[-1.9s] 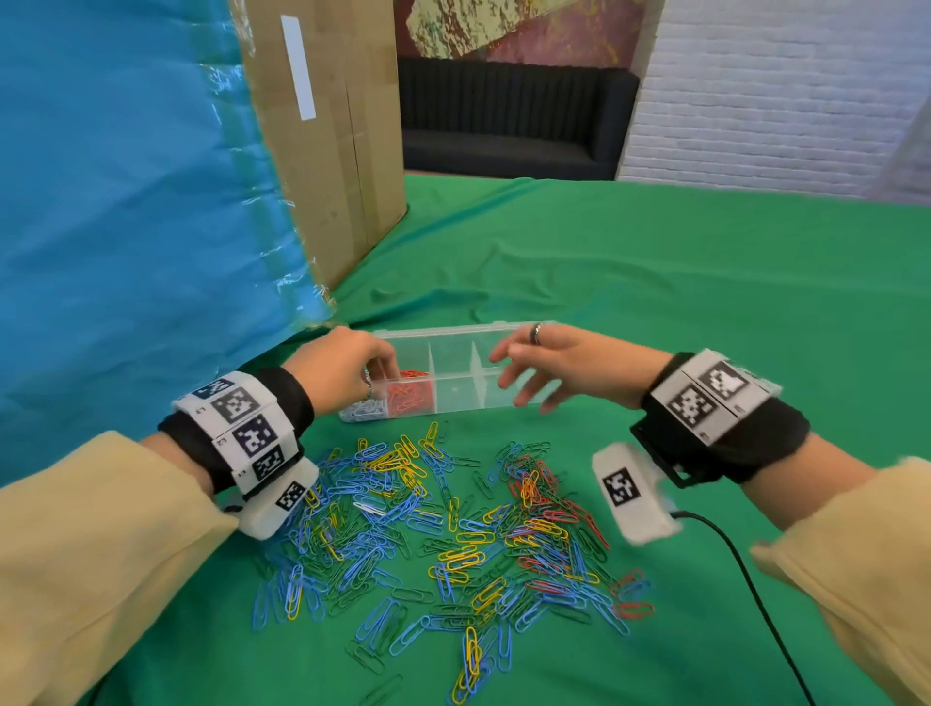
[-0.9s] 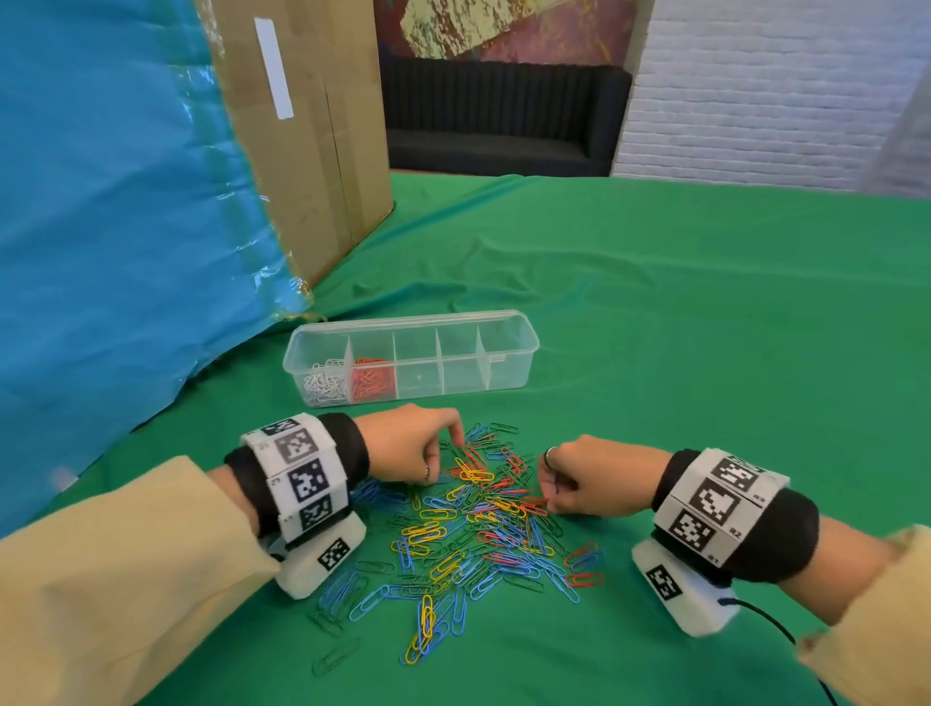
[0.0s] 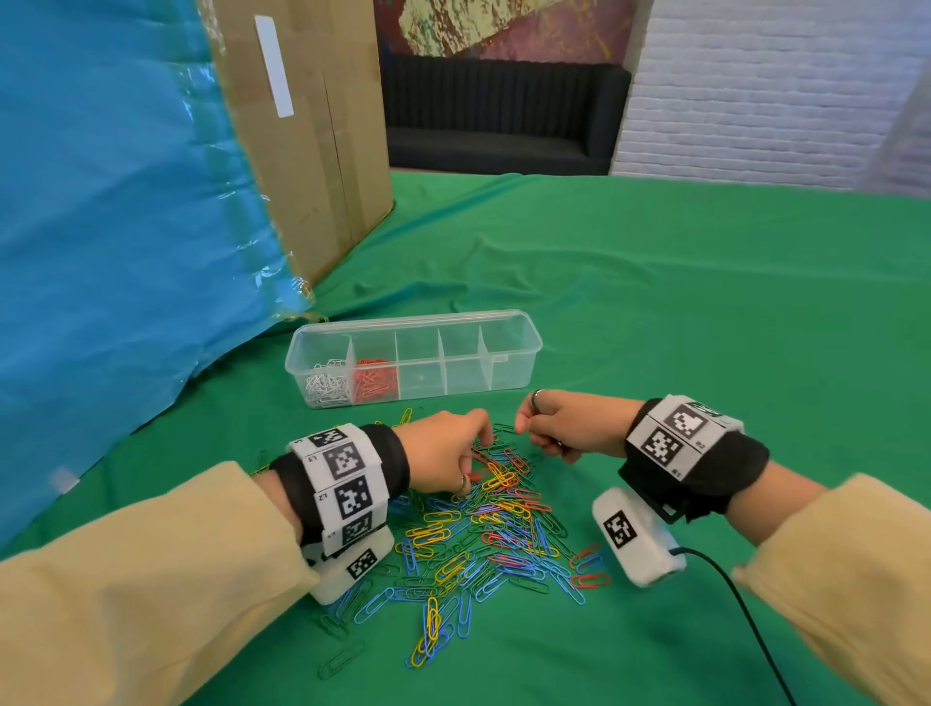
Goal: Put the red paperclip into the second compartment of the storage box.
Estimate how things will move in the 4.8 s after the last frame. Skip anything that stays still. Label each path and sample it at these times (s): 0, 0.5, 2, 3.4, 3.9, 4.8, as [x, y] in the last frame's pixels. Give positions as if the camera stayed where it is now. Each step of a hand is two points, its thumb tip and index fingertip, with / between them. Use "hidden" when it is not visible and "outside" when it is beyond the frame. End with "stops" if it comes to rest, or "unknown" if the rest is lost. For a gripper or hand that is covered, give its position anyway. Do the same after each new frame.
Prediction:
left hand: [465, 478]/[488, 441] [468, 419]/[484, 416] [426, 388]/[435, 373] [399, 398]/[405, 375] [397, 398]/[401, 373] [499, 399]/[514, 415]
right hand: [530, 424]/[518, 432] [503, 466]/[517, 459] [500, 454]/[503, 457] [480, 425]/[486, 418] [478, 430]/[483, 422] [546, 440]/[543, 457]

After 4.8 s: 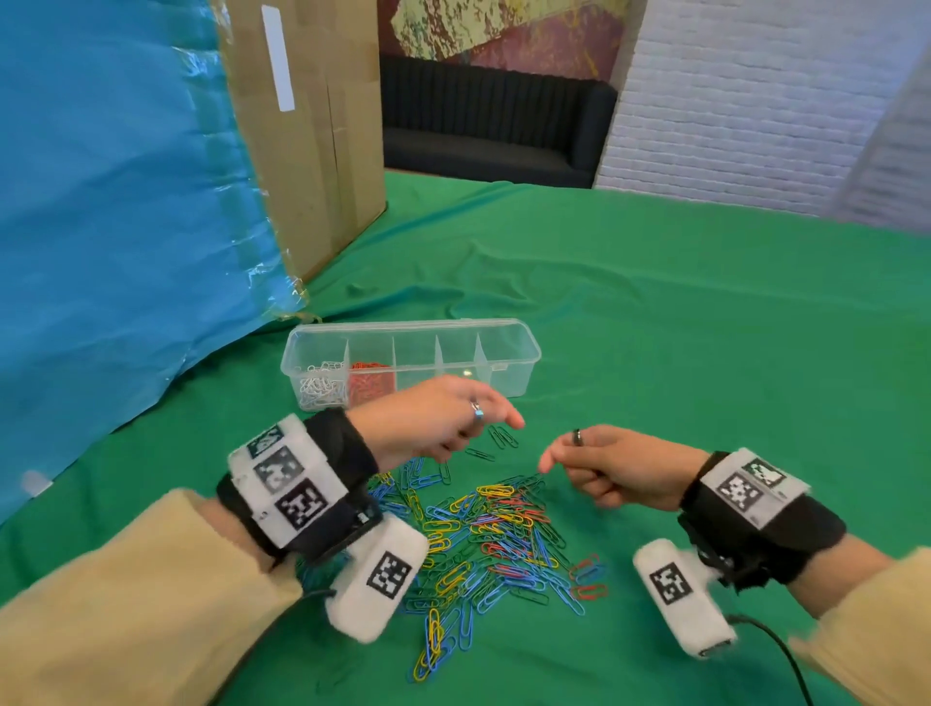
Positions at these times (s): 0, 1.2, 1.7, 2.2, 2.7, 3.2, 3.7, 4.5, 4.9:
bunch of red paperclips: hidden hidden hidden [436, 427] [414, 414] hidden hidden hidden hidden
left hand: [505, 410]/[520, 426] [515, 474]/[500, 482] [497, 440]/[490, 438] [469, 410]/[466, 414] [437, 408]/[443, 394] [454, 408]/[462, 416] [481, 426]/[475, 441] [483, 393]/[478, 407] [473, 388]/[474, 397]
right hand: [547, 451]/[544, 468] [540, 499]/[561, 508] [538, 430]/[565, 454] [529, 430]/[520, 457] [487, 485]/[493, 472] [473, 470]/[490, 471] [473, 456]/[488, 478] [487, 417]/[493, 443] [478, 427]/[481, 446]

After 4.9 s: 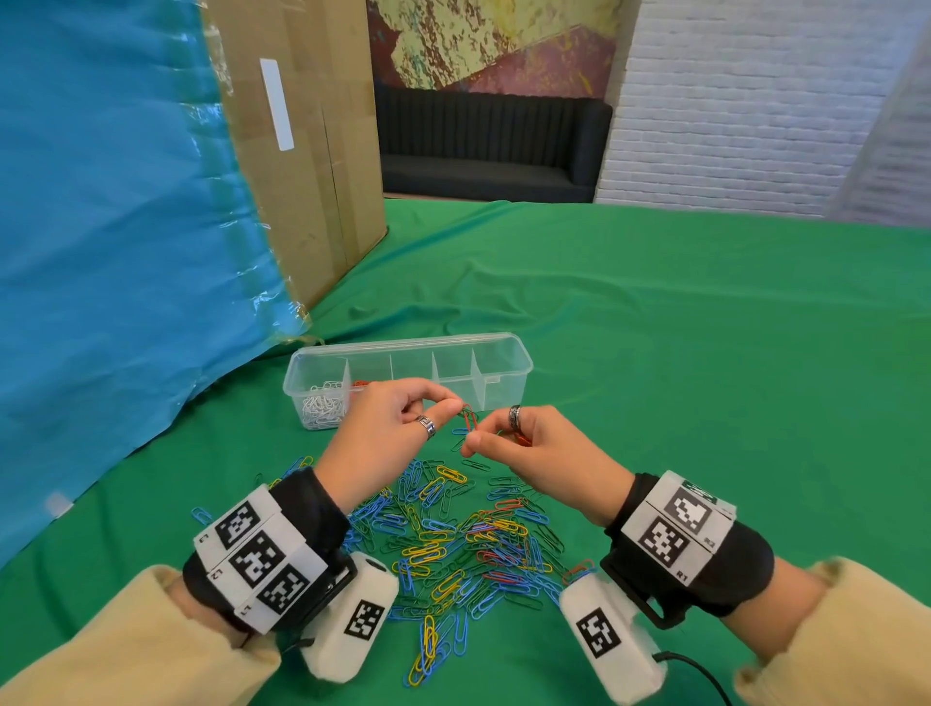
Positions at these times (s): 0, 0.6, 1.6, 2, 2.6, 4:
left hand: [459, 399]/[461, 408] [465, 405]/[455, 420] [462, 403]/[454, 412] [458, 398]/[458, 416] [471, 416]/[459, 416] [417, 389]/[402, 395]
right hand: [465, 436]/[467, 454] [478, 421]/[479, 448] [474, 401]/[485, 412] [485, 390]/[485, 405] [481, 398]/[494, 405] [510, 406]/[528, 410]

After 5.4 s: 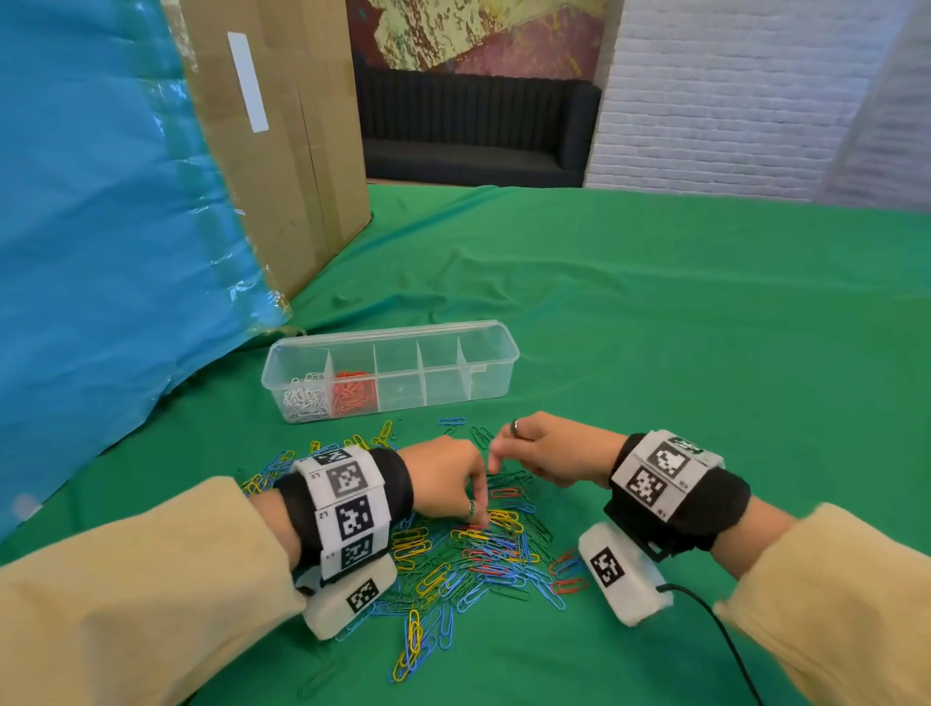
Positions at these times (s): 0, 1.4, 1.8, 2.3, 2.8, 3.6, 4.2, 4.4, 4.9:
left hand: [491, 514]/[486, 505] [470, 513]/[469, 505] [461, 518]/[456, 521] [453, 483]/[452, 490] [464, 516]/[457, 511] [474, 435]/[459, 440] [505, 469]/[499, 466] [508, 474]/[498, 467] [467, 489]/[473, 473]
right hand: [487, 449]/[491, 471] [511, 461]/[531, 474] [515, 454]/[530, 468] [515, 455]/[507, 458] [518, 452]/[493, 446] [511, 468]/[488, 455] [506, 464]/[486, 451] [504, 465]/[486, 452] [504, 487]/[499, 490]

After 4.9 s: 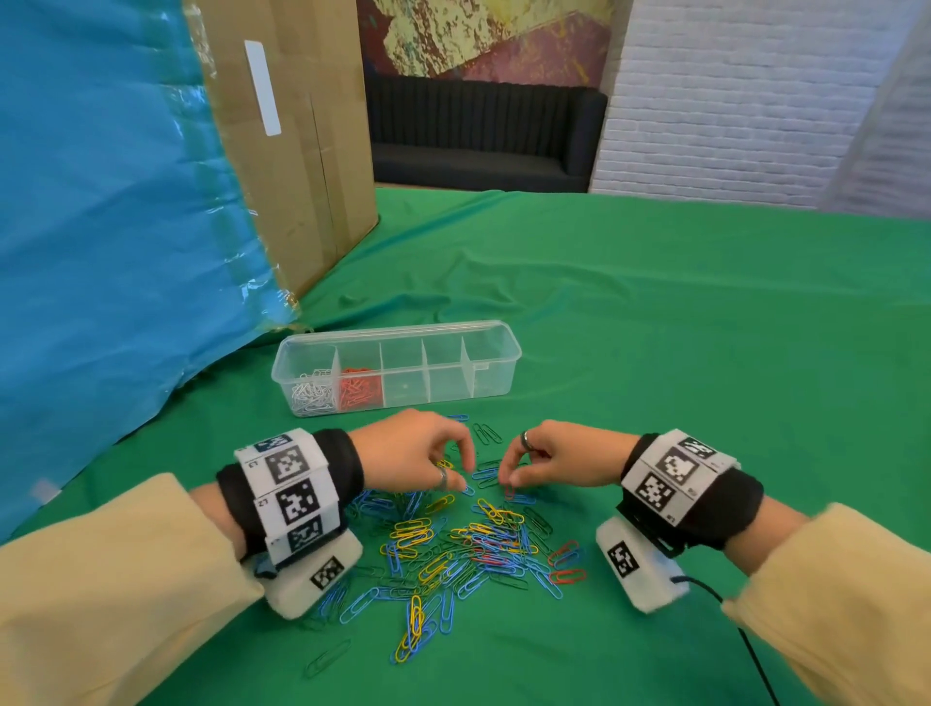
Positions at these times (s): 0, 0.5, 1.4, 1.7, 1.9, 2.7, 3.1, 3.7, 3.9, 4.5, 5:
left hand: [469, 482]/[474, 467] [482, 527]/[482, 508] [462, 498]/[472, 488] [453, 498]/[463, 496] [454, 501]/[458, 499] [461, 473]/[455, 479] [460, 455]/[460, 444] [474, 465]/[486, 479] [477, 484]/[498, 517] [477, 506]/[476, 511] [476, 461]/[486, 459]
right hand: [504, 481]/[500, 485] [519, 466]/[531, 471] [513, 517]/[506, 510] [515, 520]/[519, 510] [511, 509]/[525, 508] [513, 492]/[514, 496] [506, 520]/[507, 517] [507, 439]/[538, 465] [520, 483]/[531, 488] [561, 546]/[564, 540] [533, 487]/[551, 482]

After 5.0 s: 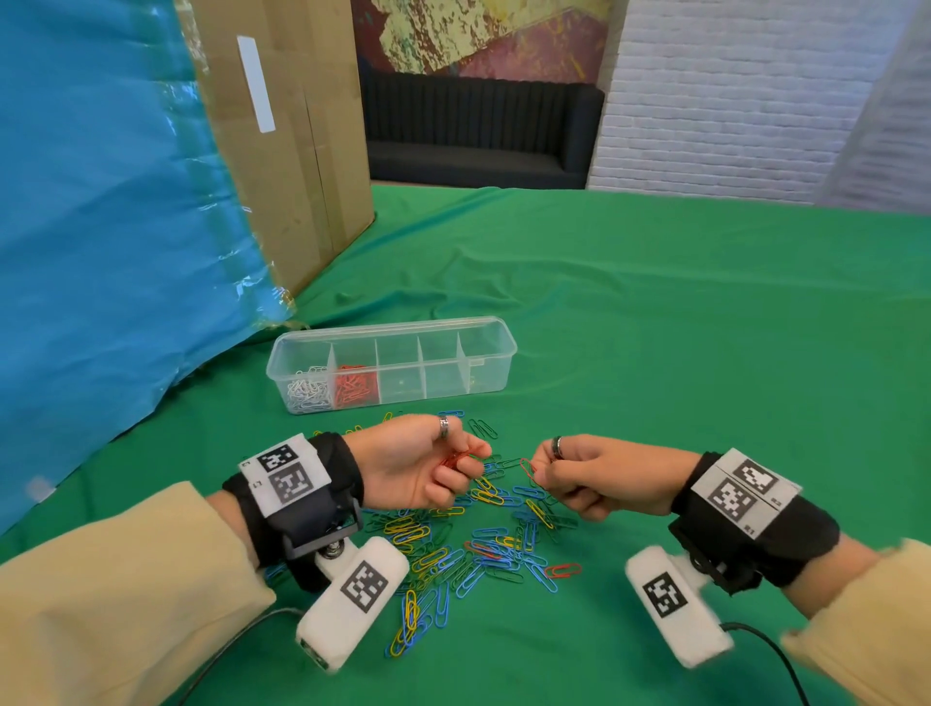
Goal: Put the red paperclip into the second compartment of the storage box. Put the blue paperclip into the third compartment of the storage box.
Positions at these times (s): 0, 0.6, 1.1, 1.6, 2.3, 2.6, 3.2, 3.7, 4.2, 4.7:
bunch of red paperclips: [454, 460] hidden hidden [444, 448] [335, 372] [301, 349] hidden hidden hidden hidden
bunch of red paperclips: hidden [565, 437] hidden hidden [476, 371] [393, 329] hidden hidden hidden hidden
left hand: [472, 455]/[481, 453] [495, 539]/[498, 519] [487, 541]/[497, 530] [458, 450]/[456, 448] [335, 337]/[349, 322] [308, 325]/[339, 330] [300, 282]/[334, 333] [284, 407]/[294, 404] [328, 481]/[338, 448] [299, 530]/[314, 486]
right hand: [528, 481]/[546, 475] [545, 417]/[554, 427] [525, 473]/[537, 465] [548, 552]/[566, 551] [443, 360]/[461, 365] [383, 321]/[375, 317] [379, 305]/[369, 318] [512, 417]/[513, 420] [456, 523]/[450, 506] [461, 679]/[455, 656]

